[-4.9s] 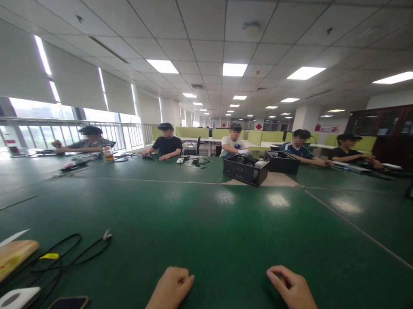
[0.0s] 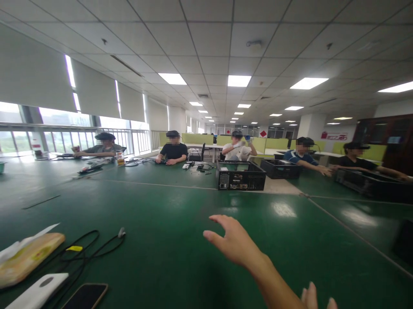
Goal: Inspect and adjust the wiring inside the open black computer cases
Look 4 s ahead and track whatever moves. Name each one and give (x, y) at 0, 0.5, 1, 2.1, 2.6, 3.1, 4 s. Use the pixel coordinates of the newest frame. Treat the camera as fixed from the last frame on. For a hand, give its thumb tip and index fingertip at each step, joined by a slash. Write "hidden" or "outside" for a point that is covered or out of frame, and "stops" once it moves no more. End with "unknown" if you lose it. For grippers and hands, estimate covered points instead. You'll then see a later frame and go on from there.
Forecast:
open black computer case with yellow-labeled power supply: (405, 240) (405, 240) (307, 234) (261, 254) (265, 261) (268, 282) (263, 264)
right hand: (206, 234)/(210, 218) (183, 222)/(194, 197) (256, 214)/(268, 222) (262, 245)/(260, 236) unknown

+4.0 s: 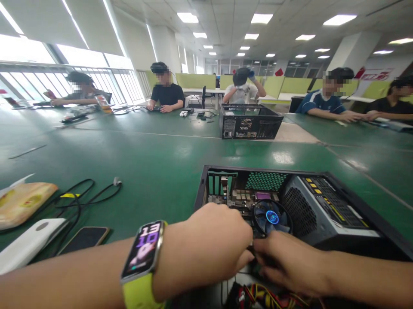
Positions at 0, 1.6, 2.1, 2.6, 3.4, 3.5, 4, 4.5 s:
open black computer case with yellow-labeled power supply: (287, 232) (274, 166) (284, 140) stops
open black computer case with blue-centered fan: hidden outside outside outside (278, 273) (276, 271) (272, 261) (271, 252)
left hand: (252, 260)/(237, 253) (228, 178)/(235, 154) (172, 182)/(160, 148) (191, 224)/(193, 199) (249, 201)/(246, 198) (248, 200)/(244, 196) (244, 200)/(241, 193) (228, 236)/(242, 241)
right hand: (267, 275)/(261, 268) (271, 187)/(279, 162) unknown

